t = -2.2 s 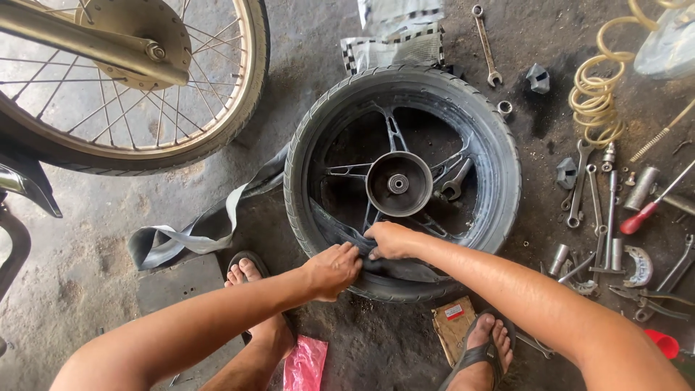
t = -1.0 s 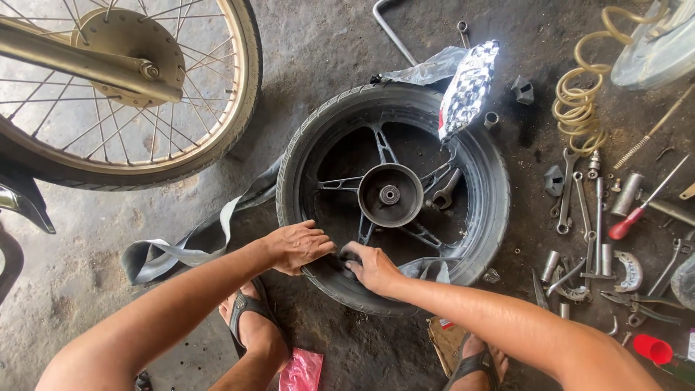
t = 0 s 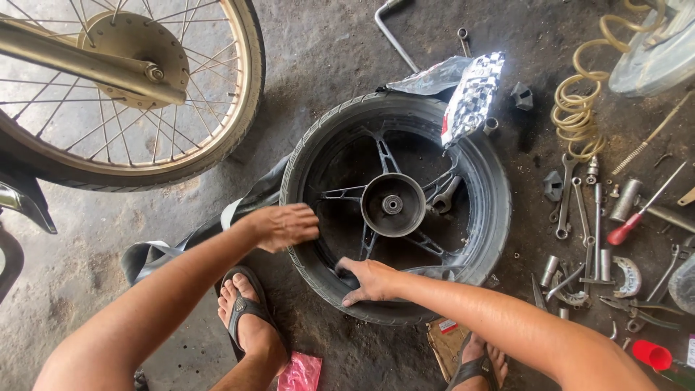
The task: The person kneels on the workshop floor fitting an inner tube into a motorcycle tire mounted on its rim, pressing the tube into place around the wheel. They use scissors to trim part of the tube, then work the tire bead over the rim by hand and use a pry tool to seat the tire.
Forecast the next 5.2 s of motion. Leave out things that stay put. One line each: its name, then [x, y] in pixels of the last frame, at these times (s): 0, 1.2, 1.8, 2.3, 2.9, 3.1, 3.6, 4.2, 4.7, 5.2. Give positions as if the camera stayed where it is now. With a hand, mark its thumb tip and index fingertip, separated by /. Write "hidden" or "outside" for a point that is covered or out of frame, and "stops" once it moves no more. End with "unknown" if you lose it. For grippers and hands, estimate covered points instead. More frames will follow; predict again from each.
black rubber inner tube: [350, 277] [357, 274] [357, 266] [368, 272] [361, 271] [363, 274] [368, 269] [362, 271] [361, 265] [358, 256]
left hand: [284, 243]/[309, 230] [312, 301]/[323, 287] [348, 316]/[362, 291] [361, 293]/[367, 263] [347, 299]/[348, 292] [348, 311]/[352, 300] [365, 286]/[356, 280] [352, 280]/[344, 275] [349, 294]/[346, 284] [357, 315]/[354, 284]
right hand: [346, 307]/[336, 271] [383, 302]/[377, 275] [378, 282]/[382, 274] [378, 284]/[374, 272] [394, 291]/[396, 276] [391, 293]/[390, 272] [394, 284]/[386, 260] [373, 295]/[386, 273] [380, 278]/[388, 271] [392, 272]/[399, 265]

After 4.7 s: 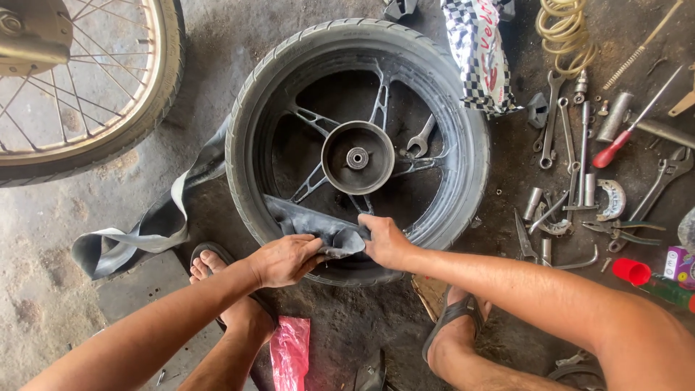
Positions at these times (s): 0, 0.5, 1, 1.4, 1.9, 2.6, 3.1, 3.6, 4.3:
motorcycle wheel with tire and five-spoke rim: [357, 156] [358, 158] [357, 158] [355, 157] [359, 157] [362, 160] [360, 164] [360, 166] [362, 170]
black rubber inner tube: [331, 231] [327, 222] [326, 220] [316, 219] [326, 221] [318, 224] [315, 231] [329, 238] [327, 237]
left hand: [321, 264]/[317, 254] [332, 286]/[327, 252] [316, 290]/[317, 259] [312, 288]/[332, 230] [321, 260]/[319, 240] [306, 273]/[308, 260] [310, 285]/[314, 267] [288, 281]/[307, 248] [293, 285]/[303, 270]
right hand: [354, 242]/[362, 233] [366, 233]/[373, 226] [362, 235]/[364, 213] [338, 249]/[335, 231] [346, 254]/[337, 239] [344, 260]/[333, 250] [341, 266]/[329, 261] [333, 287]/[341, 270] [324, 291]/[321, 259]

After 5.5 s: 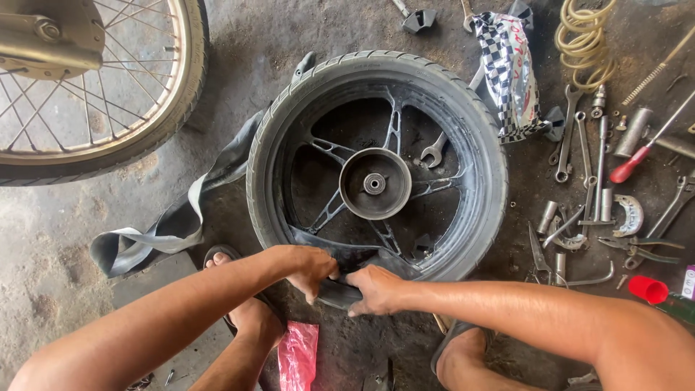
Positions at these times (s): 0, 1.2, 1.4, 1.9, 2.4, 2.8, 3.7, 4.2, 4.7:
motorcycle wheel with tire and five-spoke rim: [375, 182] [377, 180] [377, 179] [379, 181] [377, 183] [376, 181] [374, 178] [371, 174] [380, 120]
black rubber inner tube: [347, 254] [349, 257] [352, 258] [351, 261] [351, 269] [337, 261] [345, 269] hidden hidden
left hand: [307, 302]/[326, 283] [332, 307]/[337, 282] [330, 302]/[336, 283] [341, 305]/[345, 291] [340, 306]/[348, 292] [340, 306]/[349, 288] [338, 300]/[348, 283] [328, 293]/[353, 259] [333, 253]/[350, 198]
right hand: [351, 315]/[352, 289] [380, 249]/[390, 242] [385, 274]/[390, 259] [379, 277]/[378, 261] [374, 285]/[370, 268] [360, 282]/[351, 273] [364, 281]/[350, 277] [369, 309]/[361, 261] [395, 252]/[379, 219]

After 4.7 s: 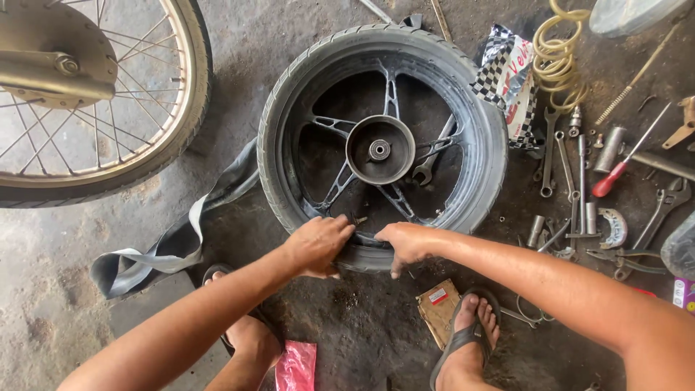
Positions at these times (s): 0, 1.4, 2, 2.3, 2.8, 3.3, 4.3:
left hand: [337, 278]/[353, 223] [376, 280]/[393, 236] [382, 286]/[396, 255] [385, 283]/[389, 256] [368, 283]/[391, 237] [362, 272]/[372, 258] [327, 285]/[357, 248]
right hand: [397, 276]/[381, 243] [438, 256]/[417, 239] [423, 277]/[412, 255] [424, 271]/[411, 250] [440, 251]/[429, 244] [407, 285]/[400, 259] [409, 289]/[405, 266]

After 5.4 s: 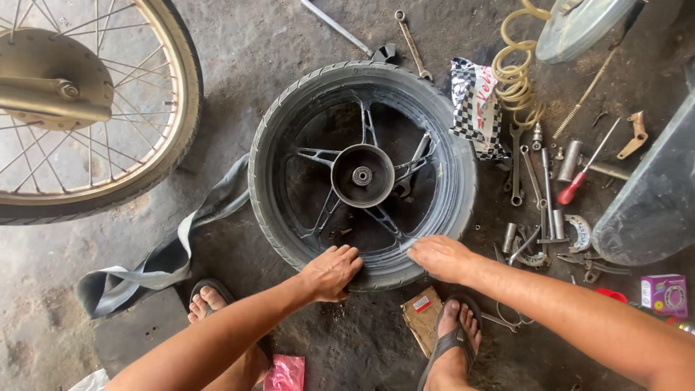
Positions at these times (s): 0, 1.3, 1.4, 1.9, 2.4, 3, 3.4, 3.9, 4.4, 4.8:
motorcycle wheel with tire and five-spoke rim: [362, 176] [357, 181] [360, 180] [354, 182] [352, 179] [349, 183] [355, 184] [348, 181] [334, 186] [336, 181]
short metal pry tool: [525, 244] [525, 244] [525, 244] [525, 244] [525, 244] [525, 244] [525, 244] [525, 244] [525, 244] [521, 223]
left hand: [343, 296]/[354, 261] [345, 303]/[342, 273] [355, 302]/[347, 279] [332, 300]/[328, 277] [303, 295]/[321, 262] [341, 302]/[352, 274] [347, 300]/[359, 269] [351, 302]/[367, 269] [354, 303]/[359, 264] [395, 275]/[387, 237]
right hand: [425, 258]/[417, 255] [400, 293]/[396, 269] [402, 292]/[396, 270] [389, 295]/[389, 273] [382, 296]/[376, 262] [364, 300]/[364, 270] [423, 277]/[409, 243] [507, 250]/[511, 235] [522, 278]/[522, 274] [490, 222]/[496, 229]

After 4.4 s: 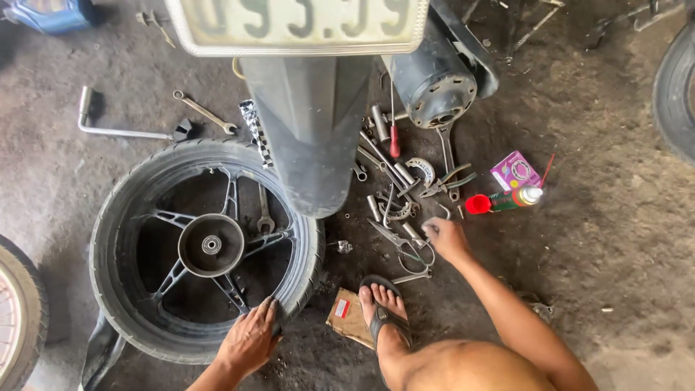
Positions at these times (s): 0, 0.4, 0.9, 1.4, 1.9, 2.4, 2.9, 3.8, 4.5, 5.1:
motorcycle wheel with tire and five-spoke rim: [208, 248] [205, 242] [236, 233] [227, 249] [229, 253] [248, 256] [253, 248] [238, 249] [236, 251] [227, 251]
short metal pry tool: [389, 204] [384, 187] [430, 204] [485, 226] [356, 361] outside [166, 285] [144, 235] [121, 237] [145, 352]
left hand: [282, 337]/[273, 300] [309, 290]/[284, 262] [270, 336]/[270, 297] [277, 315]/[267, 286] [294, 340]/[288, 303] [193, 336]/[163, 341] [185, 320]/[161, 324] [97, 274]/[131, 295] [122, 267]/[129, 291] [119, 267]/[123, 292]
right hand: [423, 228]/[424, 224] [380, 195]/[389, 197] [434, 211]/[431, 193] [486, 218]/[482, 194] [417, 238]/[390, 210] [278, 340]/[253, 330] [207, 262]/[217, 255] [176, 234]/[184, 234] [162, 232]/[158, 231] [197, 336]/[200, 331]

